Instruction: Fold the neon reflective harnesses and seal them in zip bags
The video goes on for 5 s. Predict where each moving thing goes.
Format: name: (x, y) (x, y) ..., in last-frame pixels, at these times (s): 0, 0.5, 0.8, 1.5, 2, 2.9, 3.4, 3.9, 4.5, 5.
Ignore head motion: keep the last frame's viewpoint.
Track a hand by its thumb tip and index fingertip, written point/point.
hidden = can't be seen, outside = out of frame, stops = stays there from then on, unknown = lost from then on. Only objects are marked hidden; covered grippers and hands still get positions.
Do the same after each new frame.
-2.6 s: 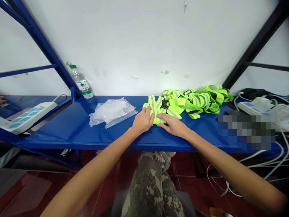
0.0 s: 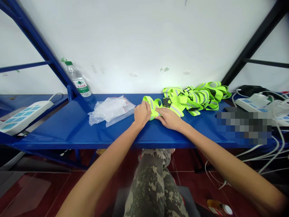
neon reflective harness: (152, 108) (152, 105) (153, 108) (153, 110) (154, 108) (153, 102) (152, 101) (150, 99) (149, 101) (155, 99)
clear plastic zip bag: (112, 108) (112, 108) (112, 108) (112, 108) (112, 108) (112, 108) (112, 108) (112, 108) (112, 108) (125, 106)
left hand: (147, 103)/(147, 106) (151, 103)/(149, 106) (150, 101)/(148, 107) (146, 104)/(147, 101) (149, 102)/(151, 103) (142, 97)/(142, 98) (140, 97)/(144, 101) (138, 100)/(139, 98) (134, 106)/(131, 97) (139, 105)/(137, 100)
right hand: (156, 117)/(153, 111) (156, 109)/(156, 111) (155, 105)/(153, 107) (153, 116)/(151, 107) (153, 112)/(152, 107) (148, 104)/(153, 99) (144, 103)/(154, 90) (142, 105)/(151, 91) (144, 104)/(153, 93) (150, 100)/(161, 91)

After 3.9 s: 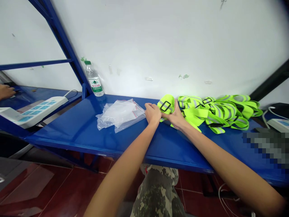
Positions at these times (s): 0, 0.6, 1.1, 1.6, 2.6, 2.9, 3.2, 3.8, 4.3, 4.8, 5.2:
neon reflective harness: (166, 107) (166, 109) (173, 107) (178, 105) (178, 104) (182, 101) (182, 104) (175, 112) (178, 106) (182, 106) (181, 106)
clear plastic zip bag: (121, 112) (121, 112) (138, 111) (149, 105) (153, 103) (152, 106) (150, 110) (148, 111) (148, 111) (148, 111) (145, 110)
left hand: (152, 106)/(153, 104) (147, 112)/(145, 102) (152, 112)/(150, 105) (162, 111)/(165, 102) (168, 112)/(169, 102) (166, 109)/(164, 104) (165, 104)/(169, 109) (161, 100)/(156, 98) (173, 111)/(177, 105) (172, 108)/(176, 101) (162, 114)/(161, 106)
right hand: (159, 113)/(168, 98) (160, 112)/(171, 101) (167, 108)/(180, 99) (176, 103)/(186, 96) (175, 104)/(188, 98) (179, 103)/(192, 93) (187, 107)/(185, 97) (177, 117)/(176, 102) (174, 115)/(178, 100) (178, 105)/(182, 99) (182, 102)/(190, 100)

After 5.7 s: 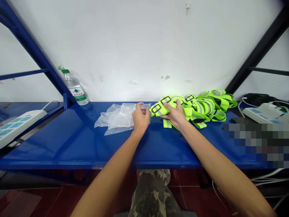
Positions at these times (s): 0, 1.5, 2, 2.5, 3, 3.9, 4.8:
neon reflective harness: (163, 107) (163, 108) (158, 110) (158, 111) (158, 107) (146, 114) (156, 109)
clear plastic zip bag: (135, 112) (137, 111) (135, 113) (138, 112) (143, 108) (141, 112) (150, 108)
left hand: (147, 109)/(144, 104) (152, 109)/(152, 106) (145, 105)/(143, 103) (150, 108)/(148, 103) (157, 111)/(158, 108) (155, 111)/(156, 105) (153, 115)/(155, 105)
right hand: (163, 102)/(171, 101) (162, 102)/(169, 105) (158, 105)/(164, 106) (153, 110)/(160, 107) (158, 107)/(168, 106) (151, 118)/(159, 116) (156, 110)/(164, 113)

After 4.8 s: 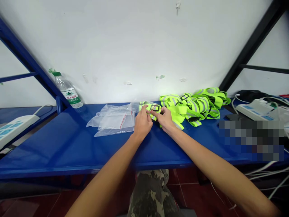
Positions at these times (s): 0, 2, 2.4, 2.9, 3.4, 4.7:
neon reflective harness: (150, 110) (142, 108) (138, 115) (143, 118) (144, 121) (139, 119)
clear plastic zip bag: (144, 108) (143, 108) (139, 115) (144, 117) (144, 120) (140, 117)
left hand: (148, 115)/(149, 106) (156, 119)/(161, 110) (156, 120)/(159, 108) (149, 105)/(147, 98) (153, 103)/(149, 111) (150, 102)/(149, 101)

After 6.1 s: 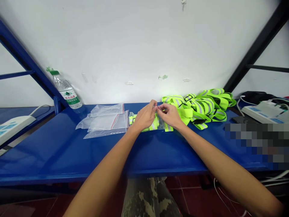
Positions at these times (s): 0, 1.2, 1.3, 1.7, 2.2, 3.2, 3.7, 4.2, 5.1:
left hand: (157, 107)/(158, 108) (154, 108)/(154, 108) (154, 108)/(154, 109) (154, 106)/(153, 107) (154, 106)/(154, 108) (156, 108)/(156, 109) (155, 107)/(155, 107) (156, 108)/(157, 108) (153, 107)/(151, 101)
right hand: (156, 109)/(157, 111) (156, 114)/(156, 107) (156, 114)/(156, 107) (157, 113)/(156, 107) (157, 112)/(155, 106) (156, 111)/(158, 105) (156, 111)/(158, 105) (156, 110)/(159, 105) (154, 112)/(156, 113)

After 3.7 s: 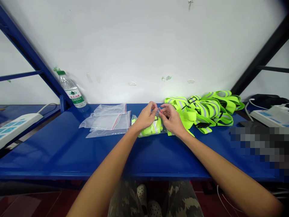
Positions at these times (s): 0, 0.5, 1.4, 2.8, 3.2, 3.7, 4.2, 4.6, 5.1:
left hand: (157, 109)/(157, 109) (158, 110)/(159, 110) (156, 109)/(153, 102) (154, 110)/(151, 102) (155, 111)/(152, 102) (156, 110)/(152, 101) (158, 111)/(152, 101) (158, 109)/(149, 100) (159, 112)/(153, 101)
right hand: (158, 113)/(160, 107) (158, 112)/(161, 107) (156, 114)/(158, 115) (156, 117)/(160, 112) (156, 117)/(163, 112) (157, 116)/(163, 112) (157, 115)/(162, 111) (158, 113)/(161, 108) (156, 113)/(161, 108)

